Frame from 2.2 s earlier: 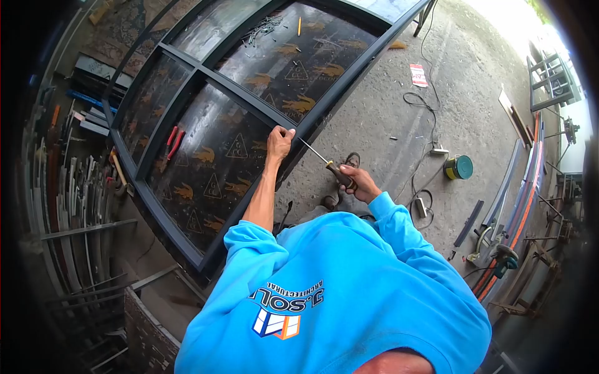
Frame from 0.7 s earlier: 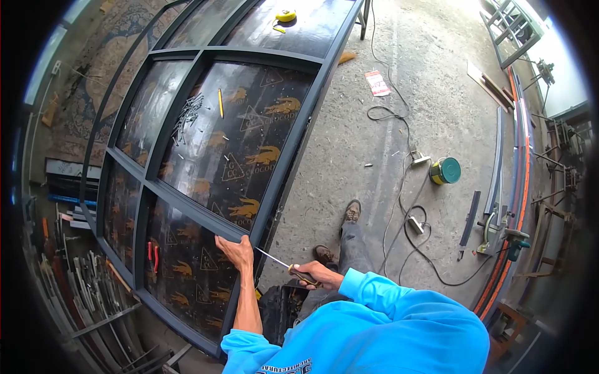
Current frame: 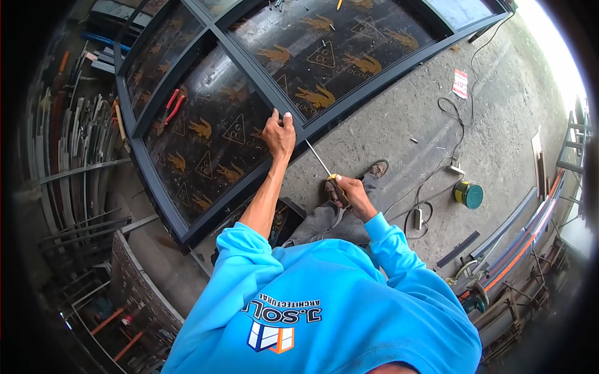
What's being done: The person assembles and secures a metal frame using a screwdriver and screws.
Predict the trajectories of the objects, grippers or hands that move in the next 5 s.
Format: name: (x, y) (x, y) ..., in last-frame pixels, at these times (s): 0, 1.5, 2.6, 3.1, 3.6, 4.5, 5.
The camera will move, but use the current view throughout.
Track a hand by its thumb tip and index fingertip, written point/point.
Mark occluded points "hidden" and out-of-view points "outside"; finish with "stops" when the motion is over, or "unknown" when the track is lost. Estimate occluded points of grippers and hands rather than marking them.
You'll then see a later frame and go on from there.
screwdriver with black and yellow handle: (332, 178) (337, 179) (422, 200) (438, 169) (333, 179) (338, 175) (337, 175)
left hand: (287, 113)/(274, 110) (303, 120)/(273, 107) (293, 112)/(290, 112) (289, 117)/(285, 128) (308, 157)/(299, 125) (309, 147)/(296, 126) (326, 161)/(322, 158)
right hand: (338, 177)/(329, 180) (335, 187)/(338, 192) (416, 200)/(415, 204) (436, 177)/(435, 172) (343, 187)/(336, 182) (342, 187)/(346, 173) (360, 188)/(342, 189)

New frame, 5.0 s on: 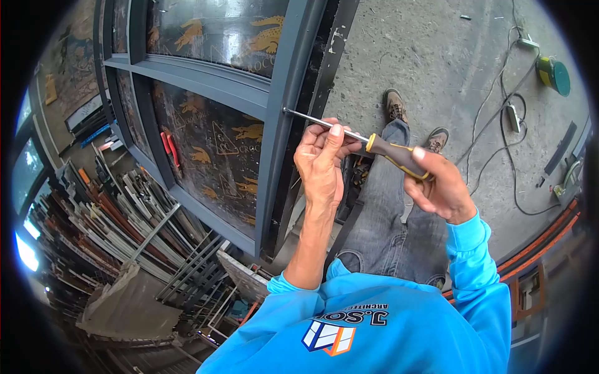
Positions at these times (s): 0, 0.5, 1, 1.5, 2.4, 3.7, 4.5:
left hand: (338, 127)/(335, 122) (330, 121)/(333, 114) (335, 118)/(334, 111) (344, 120)/(337, 113) (340, 120)/(323, 105) (339, 128)/(333, 121) (337, 122)/(331, 118)
right hand: (421, 150)/(391, 160) (403, 171)/(402, 153) (403, 173)/(406, 148) (403, 177)/(408, 139) (420, 154)/(401, 160) (427, 160)/(413, 132) (392, 177)/(390, 157)

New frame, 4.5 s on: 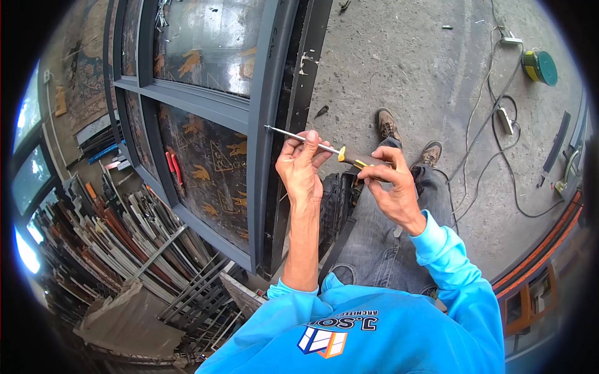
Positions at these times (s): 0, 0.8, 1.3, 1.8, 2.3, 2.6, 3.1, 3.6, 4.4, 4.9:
screwdriver with black and yellow handle: (342, 154) (342, 153) (341, 161) (341, 161) (342, 160) (343, 157) (348, 148) (419, 116) hidden hidden
left hand: (312, 134)/(309, 132) (310, 134)/(313, 131) (312, 142)/(309, 128) (308, 140)/(308, 132) (306, 140)/(303, 132) (302, 135)/(293, 129) (268, 113)/(273, 120) (270, 121)/(277, 125) (273, 123)/(280, 132) (284, 134)/(290, 144)
right hand: (368, 182)/(362, 162) (376, 173)/(375, 144) (364, 177)/(362, 156) (374, 173)/(355, 182) (366, 172)/(360, 158) (382, 158)/(376, 140) (370, 166)/(362, 147) (440, 132)/(431, 116) unknown

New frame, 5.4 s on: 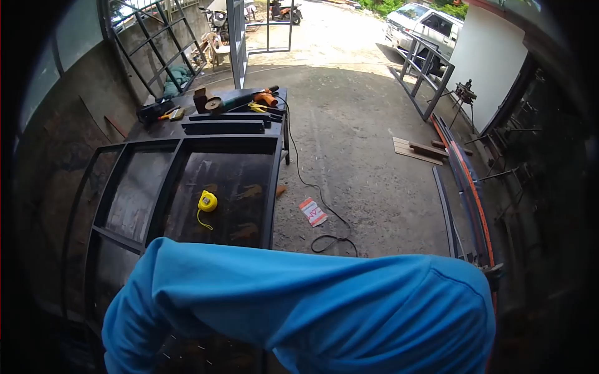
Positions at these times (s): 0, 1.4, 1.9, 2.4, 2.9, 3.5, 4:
screwdriver with black and yellow handle: hidden (201, 298) (164, 326) (166, 328) (171, 336) (183, 283) (205, 278)
single silver screw: hidden hidden hidden hidden hidden outside (194, 363)
left hand: (218, 369)/(217, 373) outside outside outside outside outside (190, 364)/(185, 363)
right hand: outside (206, 306)/(204, 302) (168, 325)/(161, 325) (170, 328)/(163, 327) (175, 335)/(164, 335) (187, 295)/(189, 291) (205, 290)/(207, 282)

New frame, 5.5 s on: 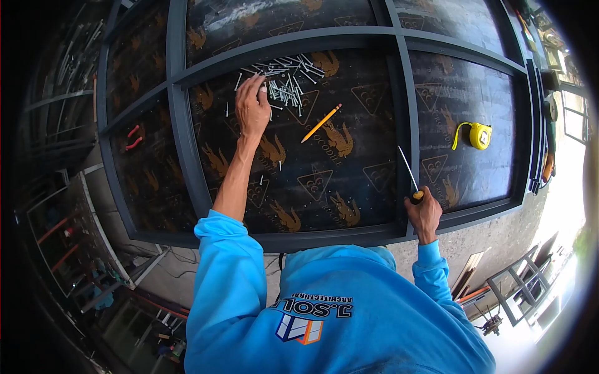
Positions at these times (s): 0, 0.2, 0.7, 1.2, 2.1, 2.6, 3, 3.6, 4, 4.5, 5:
screwdriver with black and yellow handle: (417, 194) (416, 192) (417, 191) (419, 190) (420, 189) (418, 192) (417, 182) (427, 184) (424, 181) (424, 179) (333, 210)
pile of silver screws: (285, 78) (284, 79) (283, 78) (281, 84) (281, 84) (281, 84) (281, 84) (286, 81) (278, 87) (268, 94) (268, 94)
left hand: (265, 88)/(265, 75) (279, 114)/(278, 100) (281, 102)/(283, 95) (245, 104)/(244, 100) (227, 95)/(226, 92) (228, 61)/(218, 45) (224, 48)/(218, 41) (300, 101)/(286, 74) unknown
right hand: (409, 199)/(419, 193) (408, 197)/(420, 191) (407, 194)/(419, 188) (406, 194)/(419, 185) (406, 193)/(420, 184) (410, 199)/(419, 192) (409, 187)/(418, 183) (410, 179)/(425, 176) (411, 174)/(418, 173) (411, 176)/(419, 172) (339, 219)/(338, 206)

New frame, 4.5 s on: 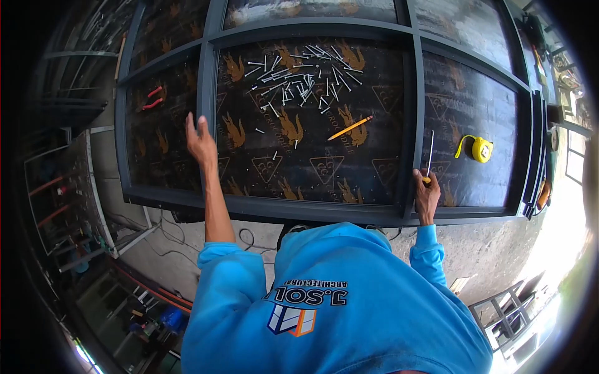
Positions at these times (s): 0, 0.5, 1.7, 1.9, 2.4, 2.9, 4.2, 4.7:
screwdriver with black and yellow handle: (427, 178) (342, 190) (330, 182) (321, 176) (141, 182) (188, 120) hidden (116, 130)
left hand: (201, 117)/(192, 113) (269, 273)/(272, 274) (270, 277)/(267, 273) (308, 285)/(307, 284) (262, 285)/(262, 282) (263, 304)/(266, 305) (121, 227)/(122, 226) (106, 159)/(109, 158)
right hand: (416, 172)/(423, 172) (345, 201)/(347, 186) (351, 186)/(333, 171) (338, 178)/(325, 165) (154, 190)/(146, 180) (195, 128)/(197, 125) (154, 218)/(158, 220) (114, 142)/(119, 139)

